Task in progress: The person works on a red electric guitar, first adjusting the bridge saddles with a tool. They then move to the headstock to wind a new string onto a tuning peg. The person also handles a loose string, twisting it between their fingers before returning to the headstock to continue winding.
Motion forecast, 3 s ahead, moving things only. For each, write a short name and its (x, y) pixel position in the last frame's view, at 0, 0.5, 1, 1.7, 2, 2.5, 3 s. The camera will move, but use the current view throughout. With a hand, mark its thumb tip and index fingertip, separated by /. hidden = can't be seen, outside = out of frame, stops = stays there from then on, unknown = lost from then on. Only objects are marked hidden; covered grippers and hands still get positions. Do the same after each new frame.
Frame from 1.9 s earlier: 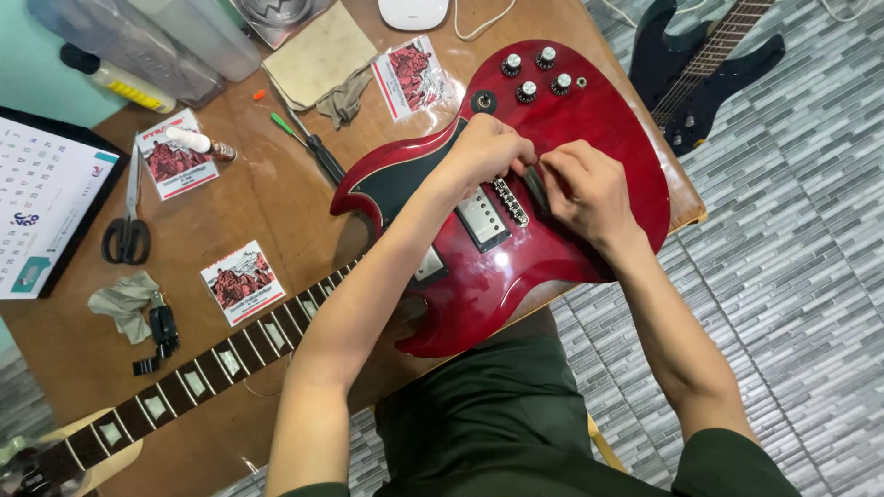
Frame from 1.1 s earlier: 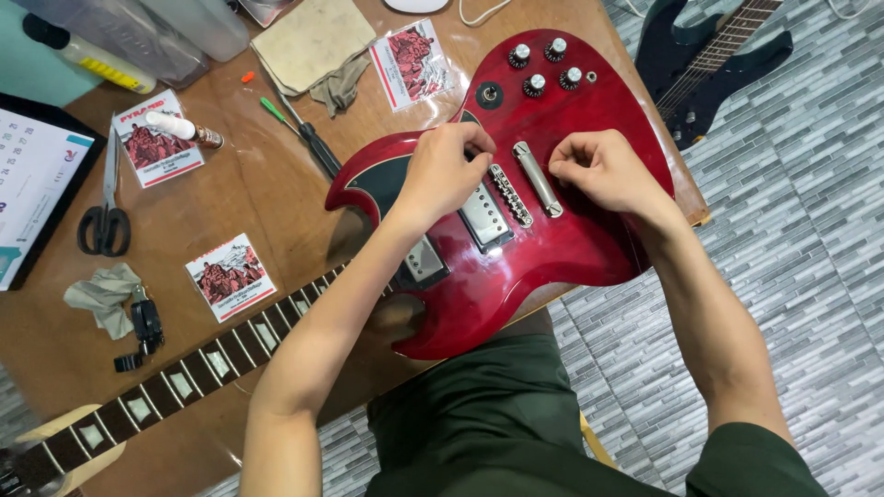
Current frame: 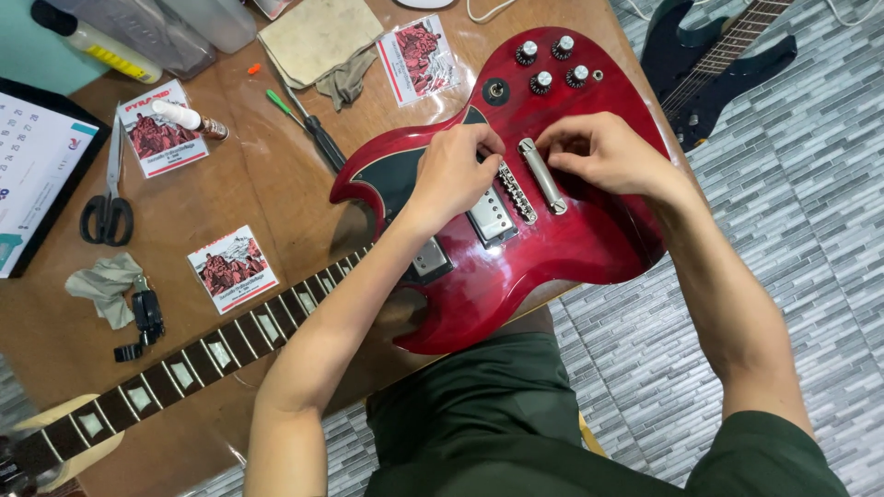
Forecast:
thin metal guitar string: (522, 162) (537, 157) (543, 165) (485, 193) (521, 185) (510, 185) (513, 188)
left hand: (497, 161)/(505, 153) (523, 171)/(521, 171) (507, 174)/(512, 171) (393, 280)/(388, 265) (467, 227)/(462, 210) (448, 217)/(452, 221) (443, 211)/(449, 225)
right hand: (549, 162)/(532, 146) (543, 159)/(541, 150) (554, 172)/(553, 161) (564, 160)/(560, 159) stops

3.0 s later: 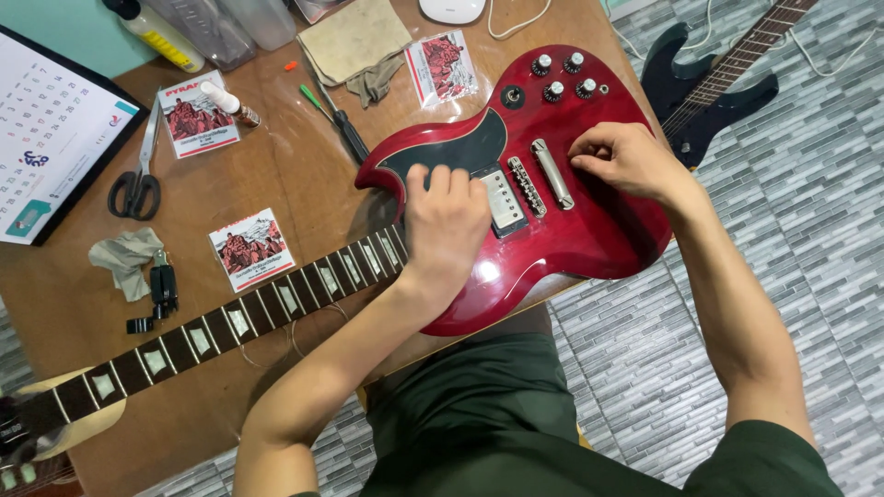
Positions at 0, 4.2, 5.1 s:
thin metal guitar string: (525, 177) hidden outside
left hand: (462, 190)/(467, 203) outside outside
right hand: (576, 162)/(570, 152) (510, 168)/(510, 171) outside

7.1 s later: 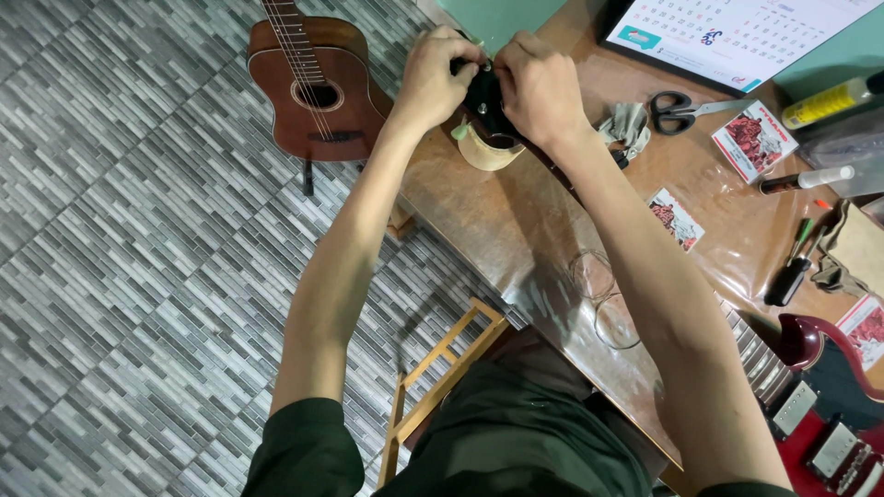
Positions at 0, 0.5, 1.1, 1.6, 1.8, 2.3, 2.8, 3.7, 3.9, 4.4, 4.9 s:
thin metal guitar string: (488, 65) (487, 65) (487, 66) (492, 65) (491, 66) (512, 73) (513, 74) (542, 123) (549, 142) (532, 113) (513, 79)
left hand: (477, 64)/(483, 61) (479, 66)/(484, 61) (476, 66)/(487, 61) (487, 70)/(488, 62) (487, 67)/(483, 67) (492, 67)/(491, 68) (493, 65)/(493, 66) (475, 64)/(481, 66) (451, 55)/(452, 61) (465, 60)/(470, 59) (485, 59)/(487, 65)
right hand: (503, 66)/(504, 68) (502, 66)/(505, 67) (500, 69)/(505, 73) (495, 68)/(508, 47) (496, 70)/(509, 54) (528, 91)/(533, 92) (528, 81)/(532, 91) (614, 191)/(608, 191) (638, 217)/(636, 218) (599, 205)/(614, 192) (536, 101)/(539, 102)

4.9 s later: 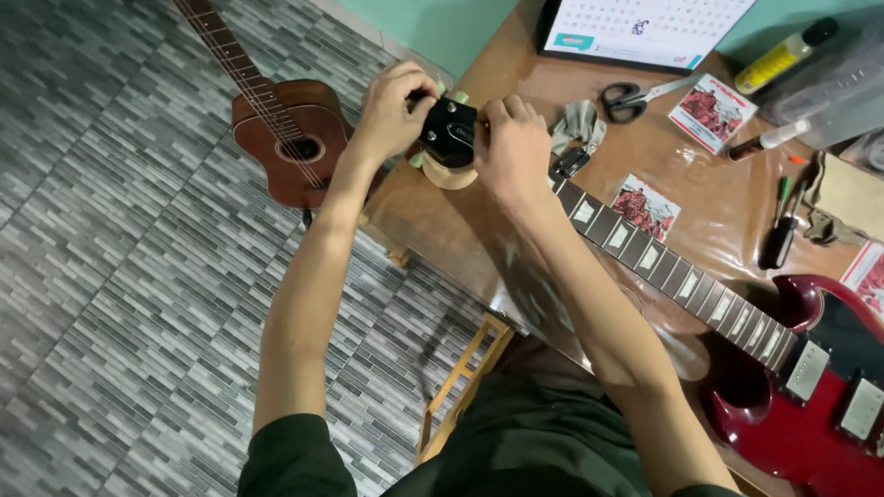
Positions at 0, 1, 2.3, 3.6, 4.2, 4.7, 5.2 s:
thin metal guitar string: (459, 108) (442, 98) (449, 99) (633, 205) (558, 219) (661, 256) (652, 261)
left hand: (430, 95)/(432, 100) (427, 98)/(435, 93) (440, 102)/(438, 100) (459, 96)/(450, 101) (415, 102)/(418, 99) unknown
right hand: (484, 123)/(487, 124) (457, 108)/(456, 116) (467, 111)/(463, 105) (849, 281)/(844, 278) (612, 377)/(610, 375) outside outside

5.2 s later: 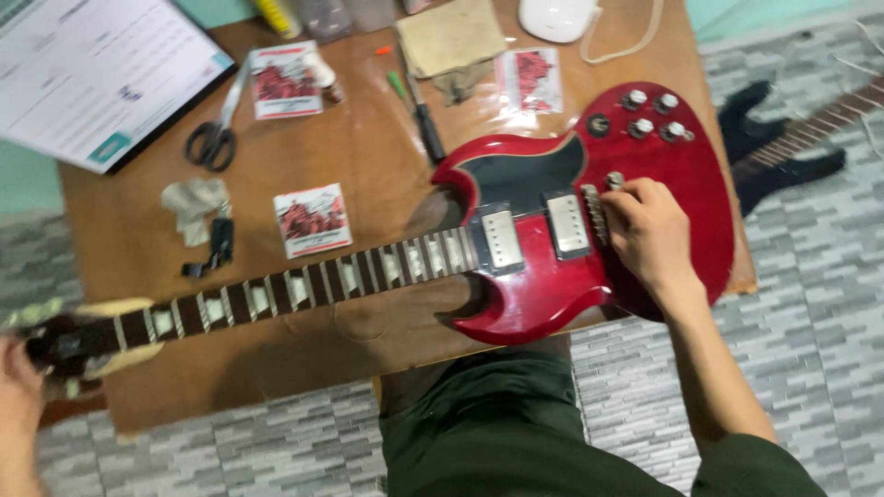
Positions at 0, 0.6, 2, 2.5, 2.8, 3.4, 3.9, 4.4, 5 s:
black string winder: (220, 246) (220, 246) (42, 306) (68, 298) (37, 305) (35, 311) (51, 305) (50, 305) (34, 309)
thin metal guitar string: (325, 266) hidden (63, 334) (53, 336) (52, 335) (55, 337) (33, 346) (22, 350) outside
right hand: (606, 204)/(604, 200) (272, 227)/(262, 221) (17, 303)/(14, 293) (60, 266)/(81, 267) (5, 291)/(24, 292) (3, 293)/(16, 294) (36, 278)/(45, 281) (48, 274)/(61, 279) (18, 295)/(36, 283)

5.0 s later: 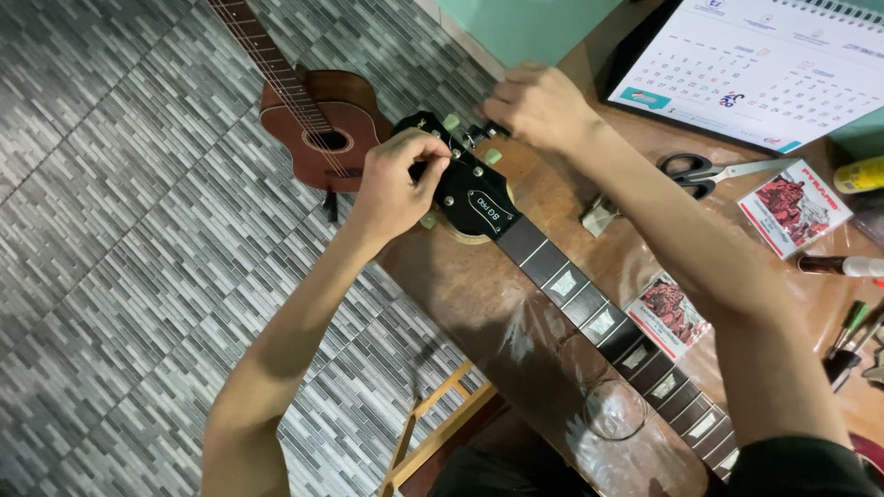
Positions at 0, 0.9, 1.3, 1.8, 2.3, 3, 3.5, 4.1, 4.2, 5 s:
black string winder: (481, 133) (466, 123) (556, 148) (570, 173) (585, 199) stops
right hand: (482, 108)/(503, 118) (472, 92)/(473, 97) (554, 162)/(580, 151) (477, 169)/(474, 159) (488, 166)/(480, 168) (462, 168)/(456, 167) (476, 165)/(476, 167) (479, 181)/(477, 184) (478, 178)/(480, 188) (482, 167)/(477, 168)

